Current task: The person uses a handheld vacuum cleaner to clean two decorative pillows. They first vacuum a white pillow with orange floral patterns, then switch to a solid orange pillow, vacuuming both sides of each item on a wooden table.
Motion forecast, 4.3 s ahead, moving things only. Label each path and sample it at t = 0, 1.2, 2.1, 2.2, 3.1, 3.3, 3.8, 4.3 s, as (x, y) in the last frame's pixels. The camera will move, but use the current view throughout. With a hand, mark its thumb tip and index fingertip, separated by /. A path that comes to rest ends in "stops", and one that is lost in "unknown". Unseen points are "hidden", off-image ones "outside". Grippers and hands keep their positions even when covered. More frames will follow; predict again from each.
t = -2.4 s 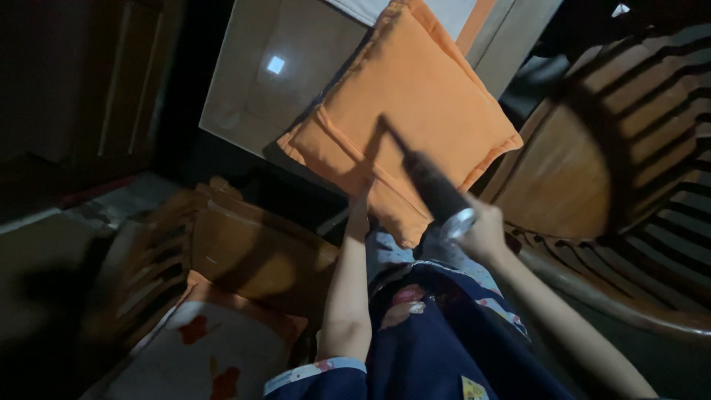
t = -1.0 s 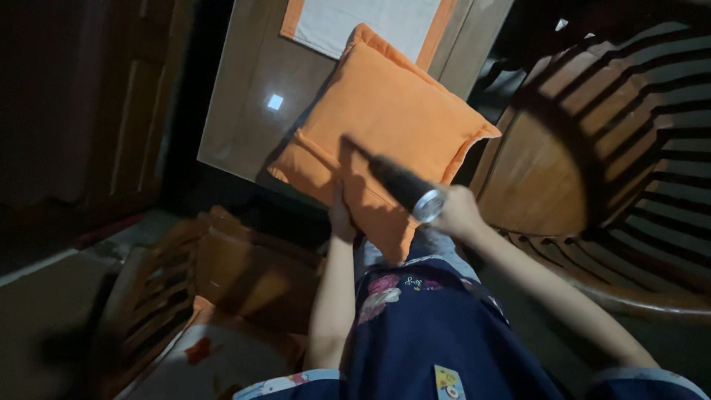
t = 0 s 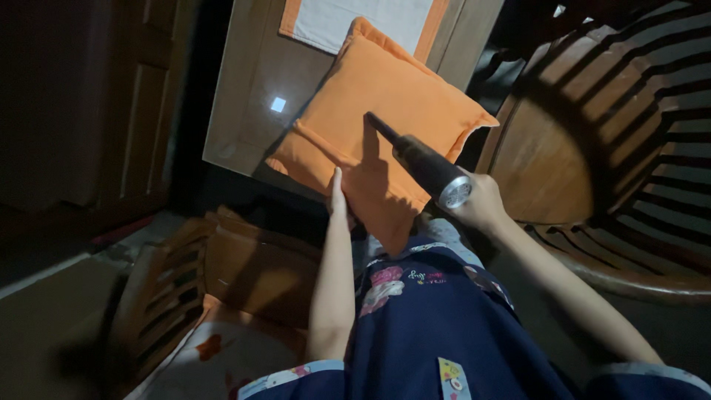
solid orange pillow: (380, 131) (379, 133) (378, 129) (379, 131) (375, 127) (375, 127) (380, 121) (374, 112)
black handheld vacuum cleaner: (429, 170) (419, 216) (425, 218) (423, 223) (444, 224) (454, 207) (453, 154) (418, 150)
left hand: (337, 169)/(349, 176) (322, 163)/(339, 162) (319, 157)/(341, 155) (317, 159)/(339, 157) (310, 153)/(334, 151) (314, 152)/(335, 151) (313, 158)/(339, 155) (345, 168)/(355, 167)
right hand: (438, 202)/(445, 173) (443, 240)/(443, 205) (441, 249)/(442, 212) (442, 250)/(440, 215) (463, 258)/(463, 218) (470, 243)/(474, 210) (443, 182)/(425, 165) (413, 182)/(410, 177)

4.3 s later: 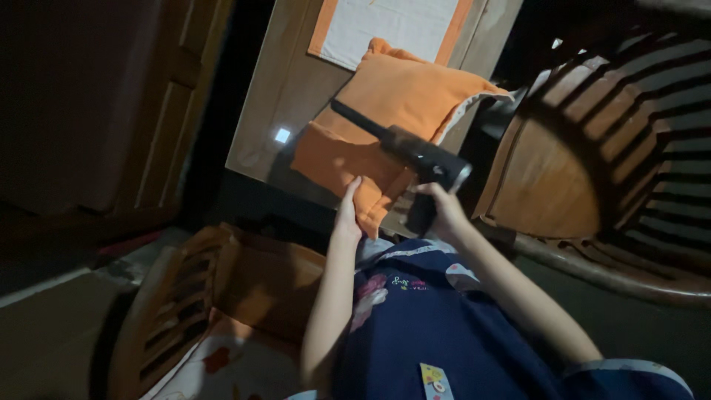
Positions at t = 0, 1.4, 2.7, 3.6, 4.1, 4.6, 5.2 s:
solid orange pillow: (386, 128) (381, 114) (376, 105) (381, 104) (381, 116) (379, 114) (378, 123)
black handheld vacuum cleaner: (427, 160) (453, 199) (459, 199) (462, 185) stops
left hand: (357, 179)/(366, 179) (351, 162)/(366, 162) (336, 156)/(350, 152) (336, 157)/(348, 154) (336, 162)/(348, 159) (333, 168)/(345, 165) (336, 171)/(347, 170)
right hand: (422, 189)/(418, 186) (456, 233)/(462, 211) (466, 233)/(479, 218) (472, 220)/(481, 192) (474, 220)/(481, 190) (479, 215)/(488, 182) (469, 221)/(487, 183)

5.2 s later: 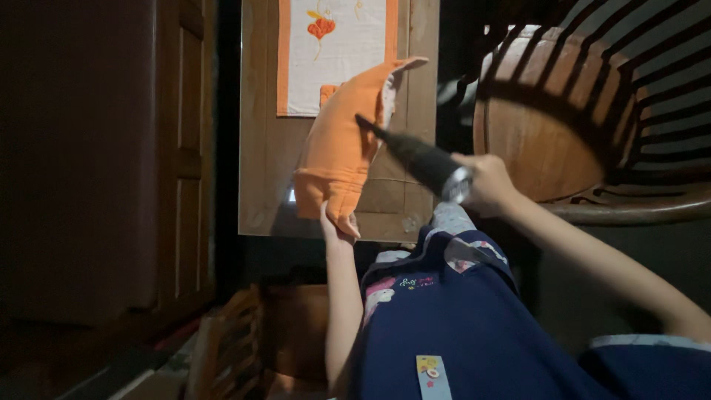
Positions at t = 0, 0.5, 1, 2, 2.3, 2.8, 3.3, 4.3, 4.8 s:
solid orange pillow: (347, 142) (348, 143) (346, 148) (355, 154) (355, 157) (360, 162) stops
black handheld vacuum cleaner: (429, 167) (449, 179) (449, 177) (434, 173) (443, 164) (442, 183) (434, 190) (425, 188) (419, 187)
left hand: (326, 198)/(336, 194) (326, 203)/(333, 199) (324, 208)/(331, 204) (338, 214)/(349, 209) (341, 217)/(351, 213) (346, 222)/(359, 218) (354, 227)/(367, 222) (360, 237)/(367, 225) (367, 235)/(371, 225)
right hand: (448, 194)/(448, 154) (470, 204)/(460, 172) (464, 198)/(459, 169) (460, 196)/(453, 167) (460, 188)/(455, 157) (462, 202)/(463, 187) (454, 215)/(449, 180) (446, 210)/(450, 194) (441, 206)/(439, 181)

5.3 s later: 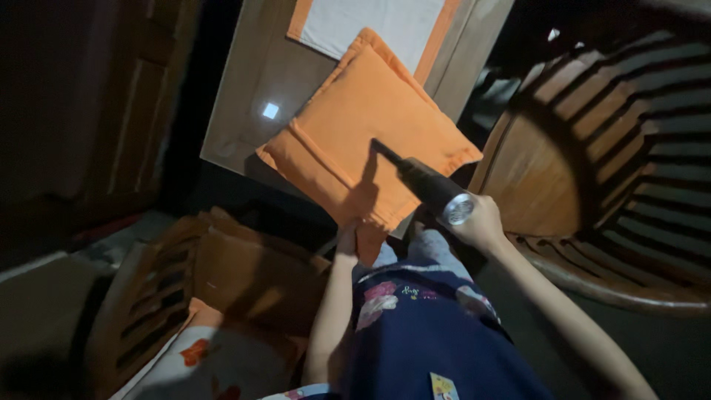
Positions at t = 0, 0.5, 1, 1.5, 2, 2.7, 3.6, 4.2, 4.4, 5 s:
solid orange pillow: (367, 143) (369, 133) (367, 131) (369, 132) (372, 134) (369, 127) (380, 134) (377, 137) (370, 137) (370, 142)
black handheld vacuum cleaner: (434, 191) (444, 190) (458, 176) (453, 168) (443, 170) (438, 161) (423, 154) (431, 158) (425, 172) (418, 152)
left hand: (359, 217)/(364, 212) (374, 195)/(335, 189) (395, 178)/(361, 141) (396, 178)/(365, 143) (402, 182)/(360, 145) (407, 174)/(359, 141) (341, 94)/(329, 99) (333, 100)/(325, 105) (328, 107)/(319, 110) (339, 112)/(329, 116)
right hand: (439, 217)/(453, 205) (454, 213)/(466, 184) (458, 205)/(471, 185) (454, 197)/(469, 179) (447, 200)/(457, 172) (449, 190)/(455, 158) (434, 180)/(442, 161) (442, 187)/(447, 158) (439, 199)/(445, 162) (431, 180)/(443, 171)

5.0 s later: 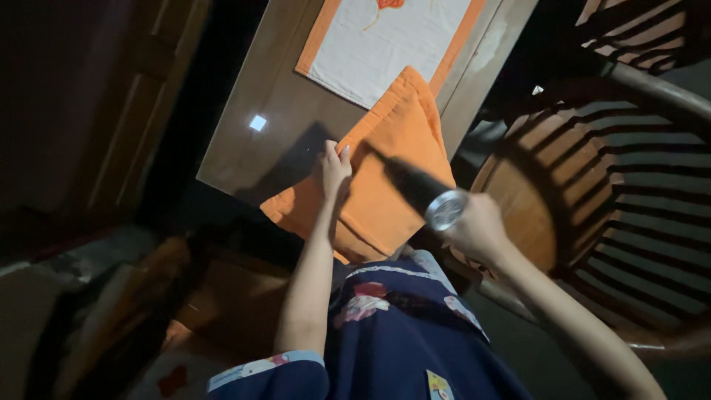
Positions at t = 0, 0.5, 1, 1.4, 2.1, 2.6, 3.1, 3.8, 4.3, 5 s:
black handheld vacuum cleaner: (423, 191) (406, 204) (422, 190) (421, 168) (436, 165) (441, 166) (435, 191) (423, 199) (413, 184) (431, 160)
left hand: (347, 148)/(337, 151) (344, 149)/(334, 153) (339, 153)/(331, 158) (345, 151)/(338, 158) (337, 159)/(329, 162) (329, 159)/(322, 163) (324, 158)/(317, 160) (347, 201)/(318, 154) (379, 210)/(354, 170) (396, 210)/(357, 166)
right hand: (435, 219)/(446, 211) (426, 232)/(427, 200) (440, 217)/(443, 188) (431, 196)/(439, 168) (444, 196)/(458, 170) (446, 195)/(467, 169) (444, 217)/(450, 192) (432, 219)/(438, 200) (421, 209)/(431, 187) (440, 184)/(450, 172)

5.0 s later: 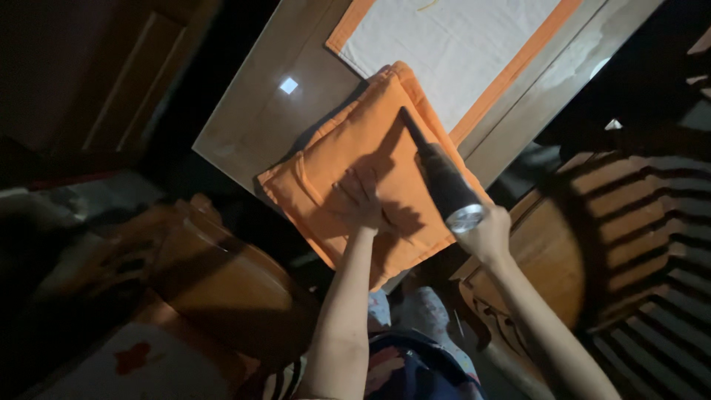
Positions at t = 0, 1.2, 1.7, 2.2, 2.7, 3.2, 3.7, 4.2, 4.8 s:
solid orange pillow: (374, 178) (378, 180) (382, 179) (386, 182) (390, 187) stops
black handheld vacuum cleaner: (448, 189) (426, 195) (459, 212) (464, 234) (472, 239) (472, 267) (459, 278) (475, 283) (489, 282)
left hand: (400, 229)/(367, 172) (400, 232)/(364, 166) (397, 221)/(362, 170) (365, 220)/(362, 165) (377, 231)/(360, 173) (385, 238)/(358, 173) (384, 235)/(353, 171) stops
right hand: (450, 218)/(466, 207) (428, 229)/(448, 197) (464, 241)/(475, 218) (467, 261)/(481, 238) (473, 268)/(486, 241) (473, 294)/(485, 270) (467, 308)/(474, 285) (480, 309)/(490, 279) (487, 313)/(504, 283)

